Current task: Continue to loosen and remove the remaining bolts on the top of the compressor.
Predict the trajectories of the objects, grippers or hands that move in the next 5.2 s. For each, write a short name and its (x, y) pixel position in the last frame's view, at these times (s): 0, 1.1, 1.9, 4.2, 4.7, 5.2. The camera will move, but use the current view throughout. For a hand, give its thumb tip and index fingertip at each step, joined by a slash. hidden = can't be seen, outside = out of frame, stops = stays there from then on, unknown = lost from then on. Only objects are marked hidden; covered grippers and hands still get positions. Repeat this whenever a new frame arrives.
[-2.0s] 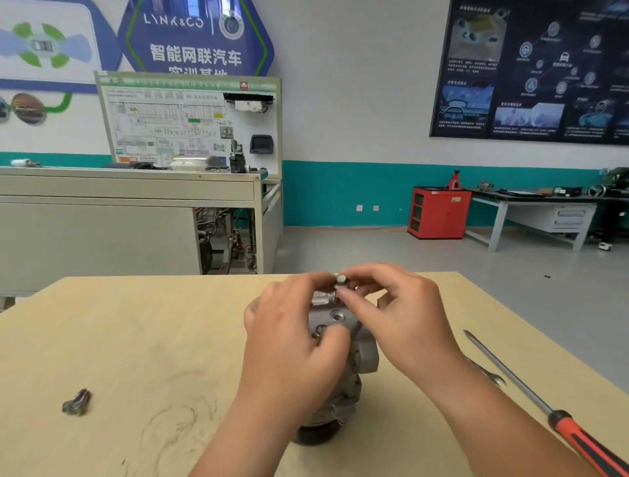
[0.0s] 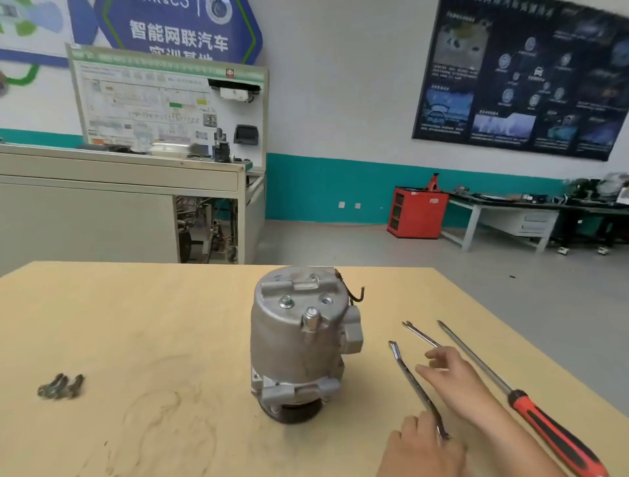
gray metal compressor: (300, 342) (303, 345) (312, 343) (317, 351) stops
silver offset ring wrench: (418, 388) (469, 365) (360, 356) (373, 340) (351, 269) (332, 252)
left hand: outside (317, 341)/(293, 279) (336, 319)/(320, 280) (338, 316)/(326, 289) (338, 317)/(316, 273) (338, 323)/(312, 283)
right hand: (415, 368)/(424, 357) (439, 329)/(394, 312) (319, 373)/(295, 316) (400, 331)/(408, 373) (353, 234)/(359, 230) (336, 191)/(326, 211)

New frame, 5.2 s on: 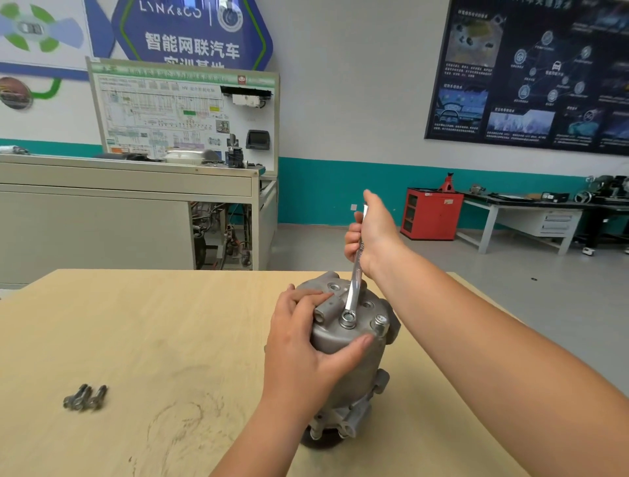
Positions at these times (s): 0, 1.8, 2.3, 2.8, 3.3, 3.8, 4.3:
silver offset ring wrench: (359, 261) hidden hidden (432, 376) (363, 267) (360, 263) (409, 249)
left hand: (373, 340)/(340, 295) (362, 346)/(348, 296) (365, 345)/(357, 297) (363, 358)/(358, 317) (355, 357)/(350, 323) (363, 358)/(345, 276) (363, 358)/(348, 288)

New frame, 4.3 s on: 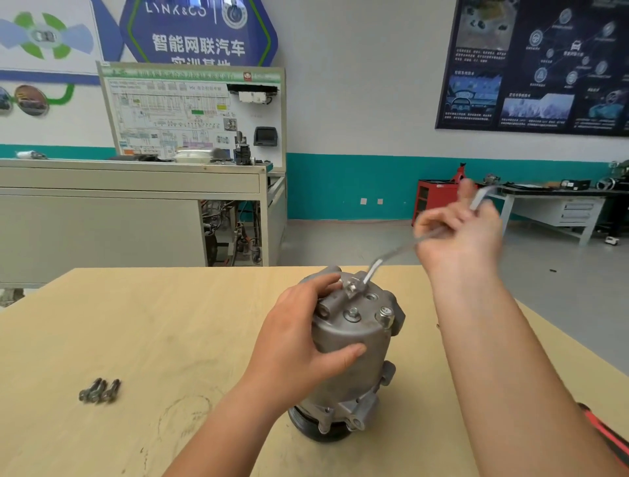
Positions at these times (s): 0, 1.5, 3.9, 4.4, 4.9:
silver offset ring wrench: (415, 241) (392, 385) (445, 305) (371, 251) (470, 322)
left hand: (366, 352)/(350, 281) (375, 344)/(353, 307) (378, 343)/(354, 314) (378, 343)/(364, 281) (379, 346)/(359, 281)
right hand: (476, 196)/(462, 179) (370, 410)/(349, 429) (437, 278)/(424, 286) (367, 225)/(365, 236) (477, 343)/(469, 335)

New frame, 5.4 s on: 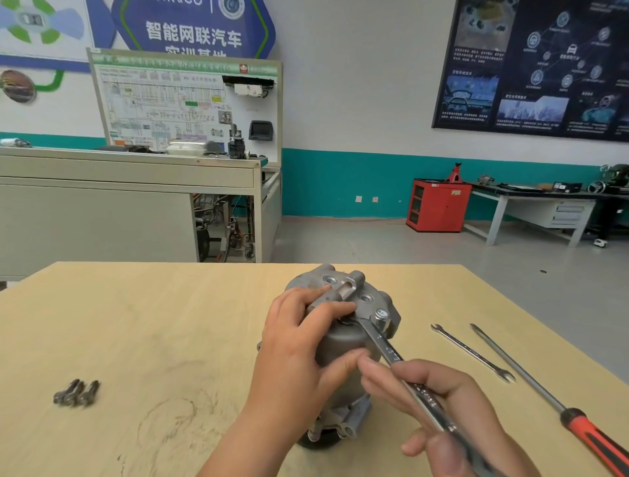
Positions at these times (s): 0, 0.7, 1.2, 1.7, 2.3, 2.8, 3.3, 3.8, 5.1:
silver offset ring wrench: (413, 384) (355, 251) (481, 307) (426, 373) (448, 360) (356, 260) (351, 252) (347, 247) hidden
left hand: (369, 344)/(354, 300) (362, 344)/(337, 263) (370, 353)/(347, 279) (371, 345)/(351, 292) (366, 346)/(351, 302) (368, 348)/(359, 309) (375, 360)/(339, 285) (370, 362)/(340, 292) unknown
right hand: (376, 388)/(384, 426) (352, 224)/(347, 234) (503, 289)/(460, 296) (443, 422)/(416, 387) (495, 475)/(400, 357) (341, 240)/(352, 259) (334, 230)/(344, 245) (335, 193)/(319, 201) unknown

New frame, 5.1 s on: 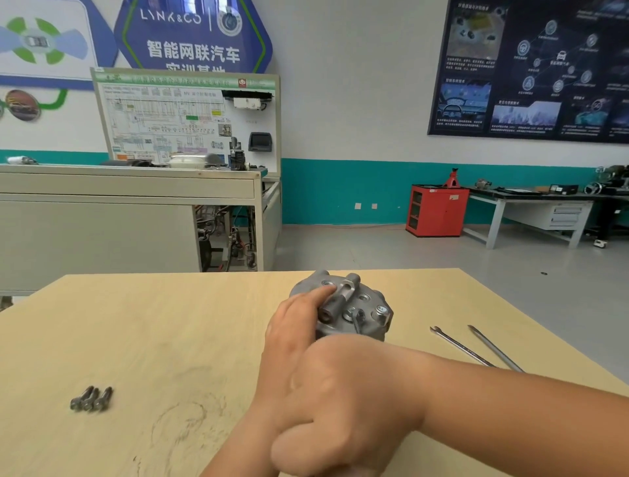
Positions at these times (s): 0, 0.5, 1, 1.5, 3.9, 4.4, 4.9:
silver offset ring wrench: hidden hidden hidden (386, 267) (253, 353) (333, 365) (425, 379)

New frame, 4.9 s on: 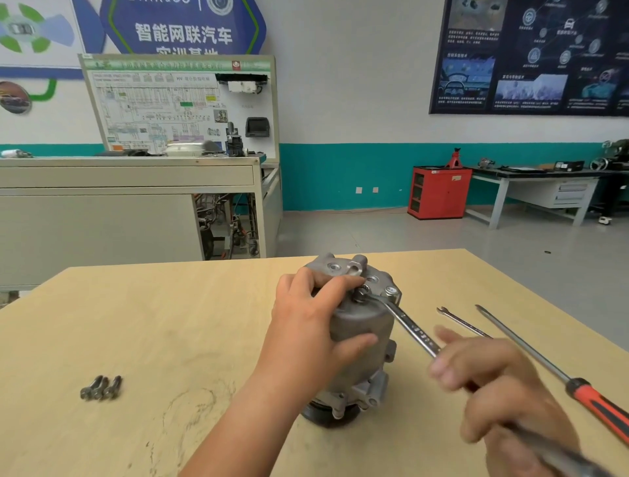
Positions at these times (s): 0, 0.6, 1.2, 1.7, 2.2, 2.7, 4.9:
silver offset ring wrench: (442, 359) (381, 242) (357, 236) (355, 196) (508, 289) (426, 345) (402, 349)
left hand: (378, 334)/(367, 272) (377, 335)/(364, 289) (381, 335)/(348, 258) (376, 336)/(354, 266) (374, 339)/(376, 280) (379, 326)/(354, 267) (367, 314)/(350, 263)
right hand: (484, 390)/(442, 413) (372, 199)/(370, 206) (341, 198)/(328, 203) (342, 147)/(332, 149) (554, 267)/(496, 272) (441, 387)/(389, 359) (364, 369)/(356, 356)

